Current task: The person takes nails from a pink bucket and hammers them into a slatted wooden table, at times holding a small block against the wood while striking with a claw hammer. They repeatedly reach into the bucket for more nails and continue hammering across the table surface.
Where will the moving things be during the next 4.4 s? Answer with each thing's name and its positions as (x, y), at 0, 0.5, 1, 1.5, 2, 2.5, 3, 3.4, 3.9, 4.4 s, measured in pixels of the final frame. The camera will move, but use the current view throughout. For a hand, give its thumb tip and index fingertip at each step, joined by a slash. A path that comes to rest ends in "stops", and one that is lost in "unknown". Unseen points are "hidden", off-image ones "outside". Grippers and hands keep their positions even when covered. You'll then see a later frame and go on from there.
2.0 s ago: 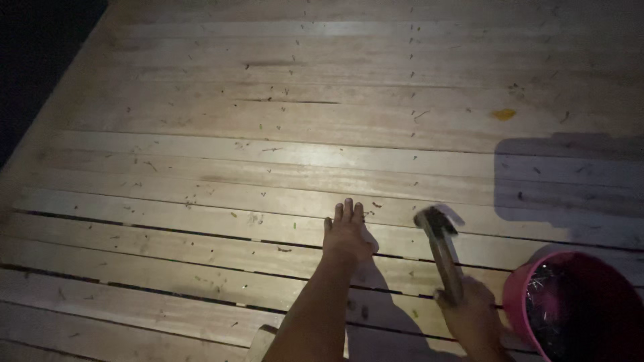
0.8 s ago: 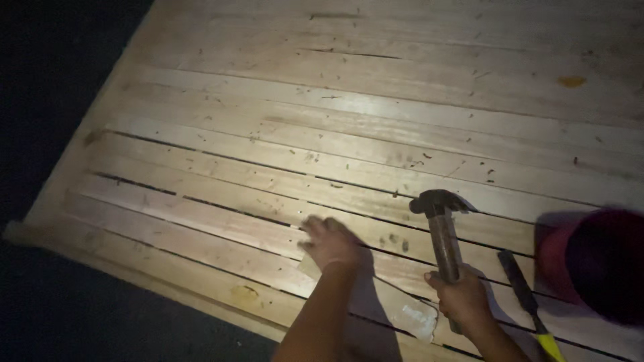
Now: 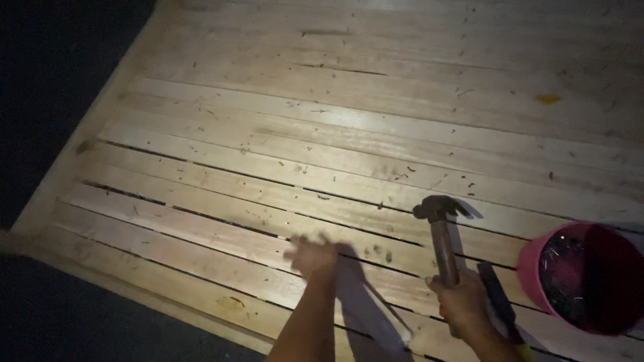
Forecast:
claw hammer with wooden handle: (443, 243) (471, 227) (482, 230) (483, 214) (451, 166) (446, 166) (444, 174) (496, 183) (457, 177) (466, 169)
wedge-shaped wooden block: (357, 292) (369, 132) (366, 148) (385, 138) (398, 139) (398, 140) (395, 143) (395, 140) (401, 141) (408, 148)
left hand: (327, 234)/(301, 235) (381, 119)/(335, 116) (366, 132)/(325, 125) (400, 138)/(362, 114) (424, 138)/(382, 111) (424, 141)/(378, 117) (422, 141)/(382, 119) (419, 145)/(377, 119) (428, 143)/(388, 117) (434, 152)/(395, 126)
right hand: (428, 280)/(435, 284) (447, 262)/(453, 266) (458, 263)/(465, 265) (458, 251)/(468, 261) (445, 216)/(461, 205) (440, 217)/(462, 212) (441, 220)/(460, 211) (467, 227)/(479, 234) (450, 220)/(469, 214) (460, 223)/(475, 221)

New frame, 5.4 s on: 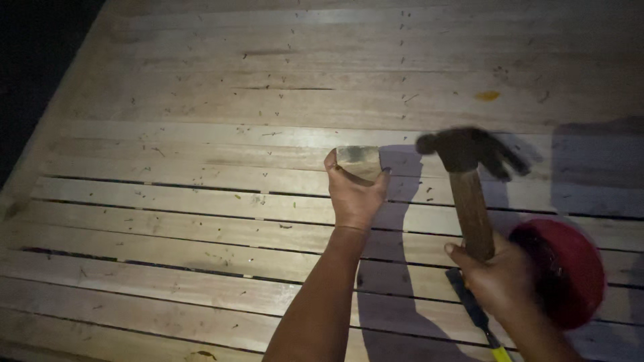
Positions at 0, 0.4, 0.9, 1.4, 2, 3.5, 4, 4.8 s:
claw hammer with wooden handle: (469, 198) (439, 224) (441, 236) (441, 226) (437, 212) (434, 204) (437, 201) (425, 212)
wedge-shaped wooden block: (362, 167) (371, 169) (376, 171) (380, 176) (384, 174) (347, 164) stops
left hand: (388, 171)/(342, 148) (396, 175)/(354, 149) (399, 175)/(360, 150) (401, 183)/(362, 158) (405, 180)/(365, 156) (368, 166)/(326, 147) stops
right hand: (449, 251)/(459, 256) (435, 267)/(448, 268) (435, 277)/(443, 280) (435, 269)/(449, 269) (428, 246)/(440, 246) (433, 242)/(443, 245) (428, 241)/(441, 248) (424, 252)/(433, 249)

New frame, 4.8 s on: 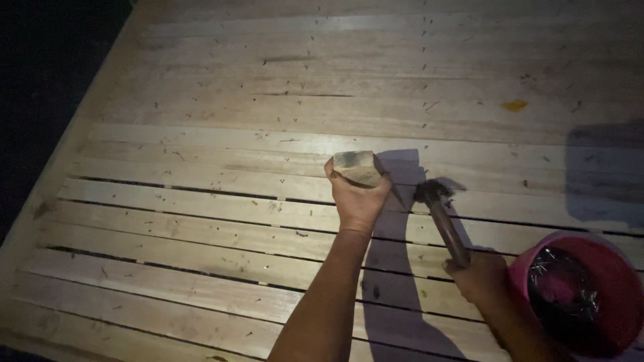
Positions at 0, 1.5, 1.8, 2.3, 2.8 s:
claw hammer with wooden handle: (444, 223) (447, 236) (448, 236) (443, 220) (435, 207)
wedge-shaped wooden block: (362, 172) (324, 149) (337, 162) (354, 147) (350, 150)
left hand: (387, 173)/(345, 153) (306, 129)/(272, 126) (325, 143)/(293, 142) (368, 143)/(323, 129) (370, 149)/(325, 134)
right hand: (443, 265)/(453, 262) (442, 274)/(454, 272) (443, 278)/(453, 277) (436, 263)/(445, 271) (418, 250)/(429, 259)

